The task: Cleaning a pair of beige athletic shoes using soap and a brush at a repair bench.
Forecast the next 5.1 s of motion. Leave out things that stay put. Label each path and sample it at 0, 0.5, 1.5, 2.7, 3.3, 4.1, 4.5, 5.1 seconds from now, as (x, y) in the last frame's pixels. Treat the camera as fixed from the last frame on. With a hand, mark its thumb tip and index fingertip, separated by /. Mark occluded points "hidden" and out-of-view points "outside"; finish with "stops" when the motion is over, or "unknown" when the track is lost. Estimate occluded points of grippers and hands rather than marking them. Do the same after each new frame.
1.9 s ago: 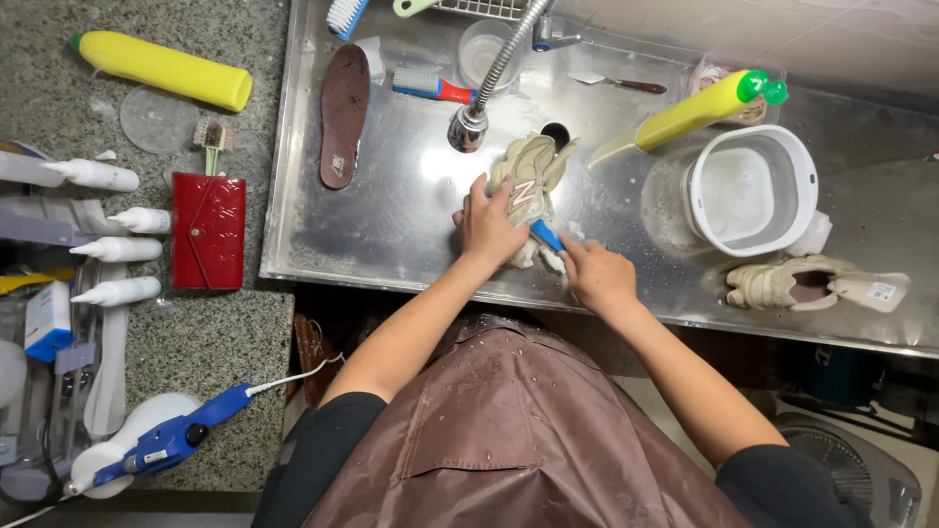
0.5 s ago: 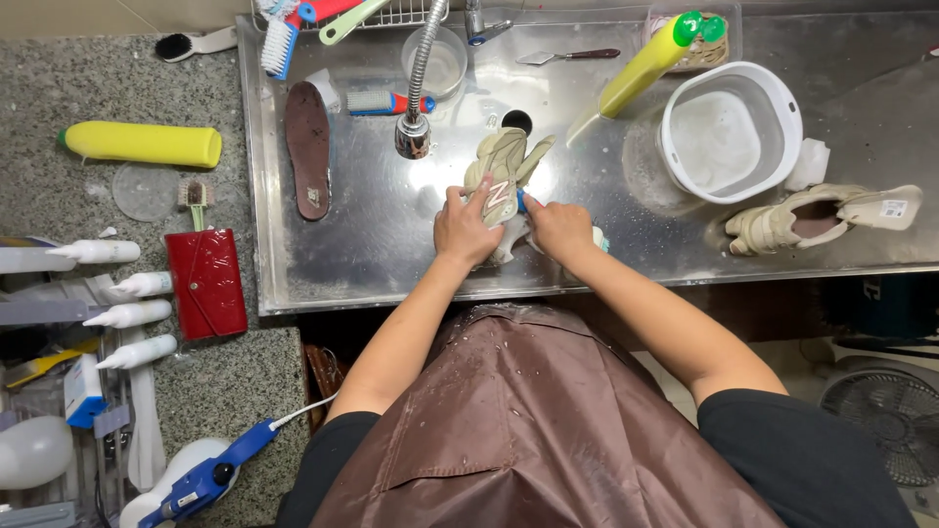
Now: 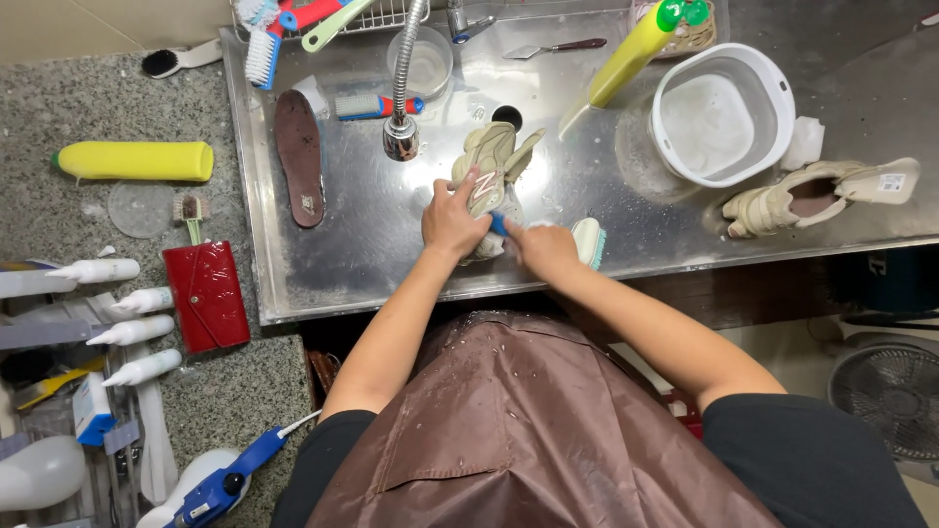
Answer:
beige New Balance sneaker: (490, 179) (491, 178) (474, 196) (469, 194) (472, 193) (462, 192) (462, 189) (477, 206)
blue scrub brush with red handle: (502, 226) (498, 232) (465, 241) (484, 227) (478, 216) (476, 227) (454, 249) (453, 253)
left hand: (487, 214)/(479, 164) (484, 215)/(480, 163) (426, 226)/(393, 219) (424, 204)/(412, 199) (418, 206)/(416, 213) (430, 211)/(404, 224) (423, 203)/(398, 214) (434, 208)/(415, 211)
right hand: (513, 233)/(507, 216) (514, 242)/(503, 226) (471, 238)/(465, 250) (483, 240)/(474, 225) (480, 240)/(471, 224) (476, 220)/(479, 236) (460, 245)/(454, 249) (455, 259)/(446, 247)

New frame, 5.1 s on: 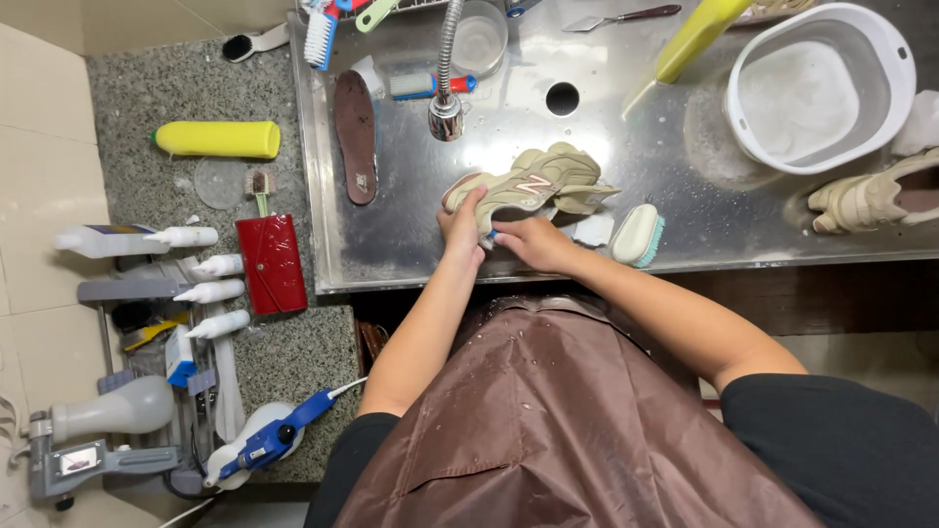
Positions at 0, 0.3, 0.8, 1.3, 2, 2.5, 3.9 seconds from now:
beige New Balance sneaker: (525, 188) (519, 167) (523, 169) (518, 161) (520, 151) (522, 149) (535, 159)
blue scrub brush with red handle: (496, 235) (508, 219) (503, 213) (488, 201) (490, 191) (504, 179) (528, 192)
left hand: (480, 188)/(463, 191) (470, 187)/(465, 183) (468, 207)/(501, 238) (474, 166)/(487, 166) (478, 171)/(492, 169) (485, 179)/(490, 160) (508, 204)/(491, 162)
right hand: (498, 241)/(490, 228) (513, 209)/(520, 224) (510, 224)/(503, 211) (494, 224)/(497, 224) (488, 194)/(490, 199) (504, 184)/(503, 182) (534, 206)/(531, 202)

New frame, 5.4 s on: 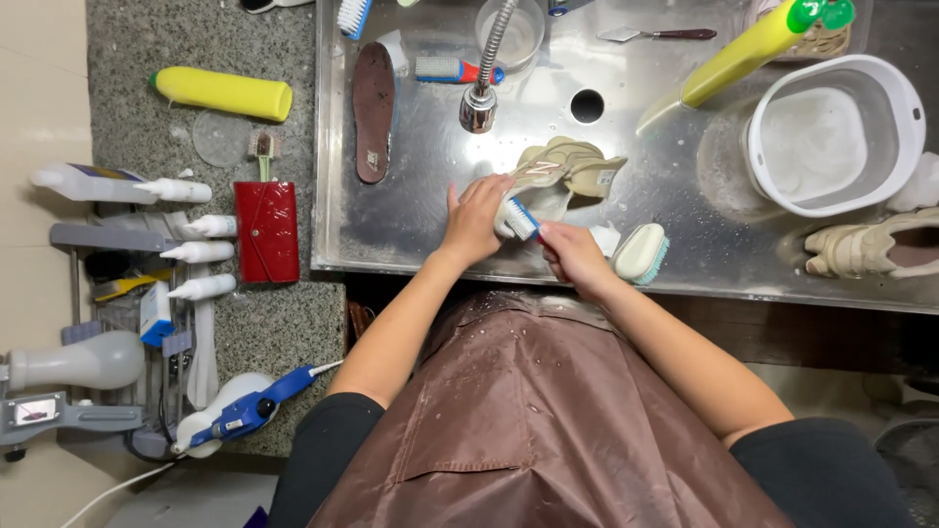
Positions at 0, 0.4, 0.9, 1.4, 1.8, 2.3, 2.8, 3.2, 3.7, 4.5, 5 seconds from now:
beige New Balance sneaker: (549, 179) (546, 205) (539, 214) (543, 211) (542, 210) (542, 213) (524, 220) (526, 227) (551, 241) (525, 208) (509, 192)
blue scrub brush with red handle: (528, 224) (523, 204) (536, 179) (501, 173) (515, 162) (522, 165) (567, 187) (596, 234) (509, 227) (484, 244) (518, 229)
left hand: (499, 226)/(513, 175) (494, 234)/(510, 178) (486, 203)/(493, 164) (454, 156)/(497, 152) (452, 154)/(502, 154) (460, 153)/(500, 154) (478, 173)/(486, 162) (469, 194)/(481, 180) (491, 209)/(496, 193) (475, 196)/(459, 198) (471, 194)/(444, 192)
right hand: (541, 233)/(527, 225) (544, 222)/(537, 192) (562, 191)/(545, 174) (528, 172)/(515, 159) (527, 166)/(518, 154) (544, 161)/(534, 149) (570, 211)/(577, 181) (593, 257)/(599, 228) (525, 242)/(525, 243) (490, 247)/(484, 238) (514, 245)/(515, 232)

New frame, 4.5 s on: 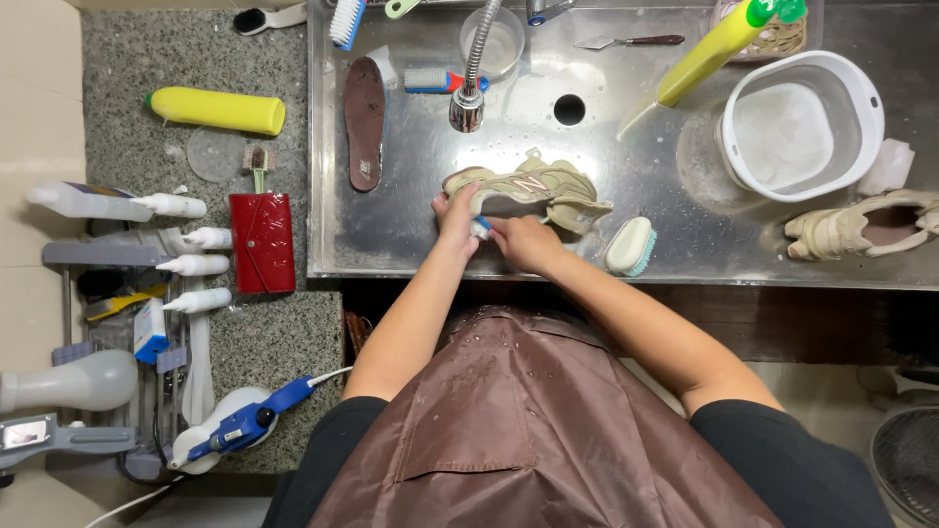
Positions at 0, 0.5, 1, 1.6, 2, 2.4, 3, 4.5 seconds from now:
beige New Balance sneaker: (522, 192) (507, 175) (512, 170) (514, 173) (510, 177) (525, 169) (502, 160) (513, 165)
blue scrub brush with red handle: (484, 227) (518, 210) (490, 215) (505, 207) (527, 181) (613, 189) (586, 170) (586, 170)
light blue long-handled brush: hidden hidden hidden hidden hidden hidden outside (815, 129)
left hand: (474, 181)/(458, 186) (471, 177)/(443, 179) (469, 163)/(441, 173) (466, 177)/(457, 194) (450, 187)/(461, 198) (469, 199)/(466, 217) (462, 185)/(455, 171) (505, 183)/(483, 164)
right hand: (491, 229)/(485, 221) (515, 225)/(515, 213) (497, 222)/(495, 205) (510, 223)/(506, 207) (538, 199)/(539, 187) (623, 188)/(625, 193) outside (822, 161)/(823, 144)

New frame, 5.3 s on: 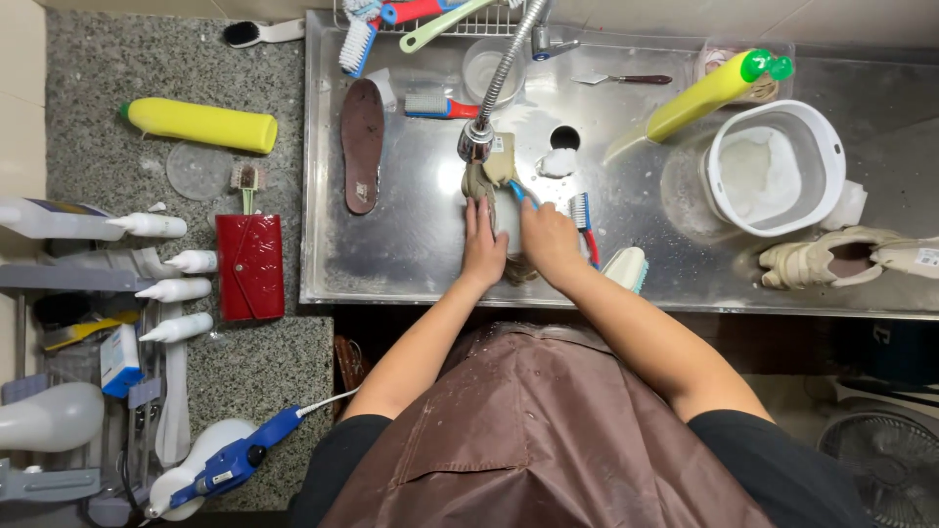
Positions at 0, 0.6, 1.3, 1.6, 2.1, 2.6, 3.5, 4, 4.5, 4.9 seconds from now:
beige New Balance sneaker: (496, 198) (494, 190) (502, 189) (498, 185) (516, 193) (471, 200) (435, 200) (447, 207) (427, 198) (419, 192)
light blue long-handled brush: (521, 192) (514, 193) (498, 191) (495, 188) (498, 205) (502, 223) (471, 237) (449, 199) (434, 232) (418, 218)
left hand: (504, 232)/(481, 193) (503, 223)/(481, 190) (513, 222)/(480, 184) (514, 217)/(481, 185) (502, 206)/(479, 193) (432, 180)/(466, 174) (387, 182)/(418, 170) (401, 181)/(441, 169) (387, 170)/(444, 160) (381, 179)/(423, 160)
right hand: (530, 227)/(526, 215) (526, 218)/(527, 212) (501, 202)/(493, 188) (498, 202)/(490, 184) (522, 191)/(517, 168) (505, 226)/(490, 212) (498, 260)/(484, 244) (468, 246)/(452, 220) (464, 256)/(449, 240) (442, 263)/(431, 244)

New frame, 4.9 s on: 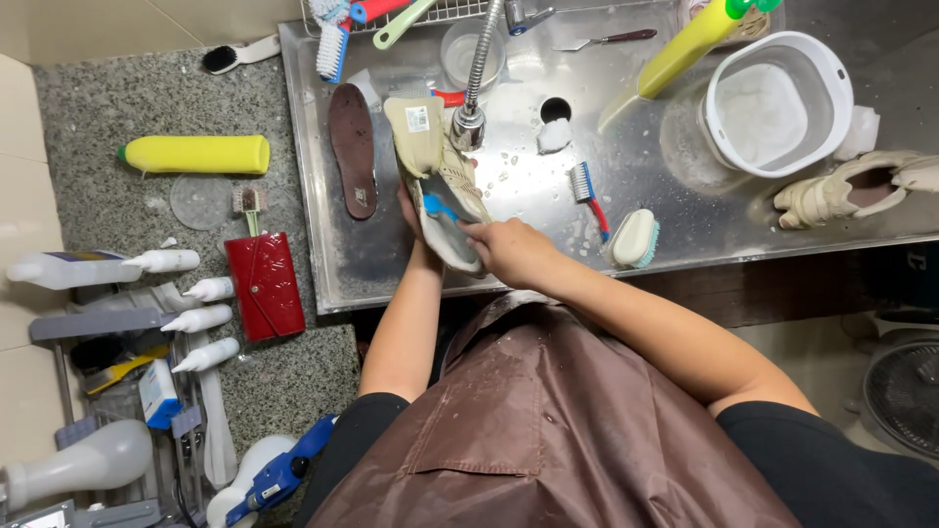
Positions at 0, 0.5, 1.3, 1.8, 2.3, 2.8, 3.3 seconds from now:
beige New Balance sneaker: (437, 186) (434, 193) (440, 177) (435, 174) (427, 174) (413, 157) (435, 163)
light blue long-handled brush: (443, 210) (434, 197) (443, 171) (448, 167) (454, 163) (472, 201) (464, 197)
left hand: (398, 180)/(436, 154) (397, 199)/(435, 180) (403, 188)/(433, 169) (412, 182)/(443, 161) (391, 179)/(427, 155) (366, 165)/(400, 140) (377, 167)/(412, 141)
right hand: (474, 251)/(460, 234) (455, 229)/(441, 204) (466, 210)/(444, 173) (462, 189)/(443, 152) (489, 197)/(469, 170) (513, 221)/(488, 201) (510, 234)/(482, 209)

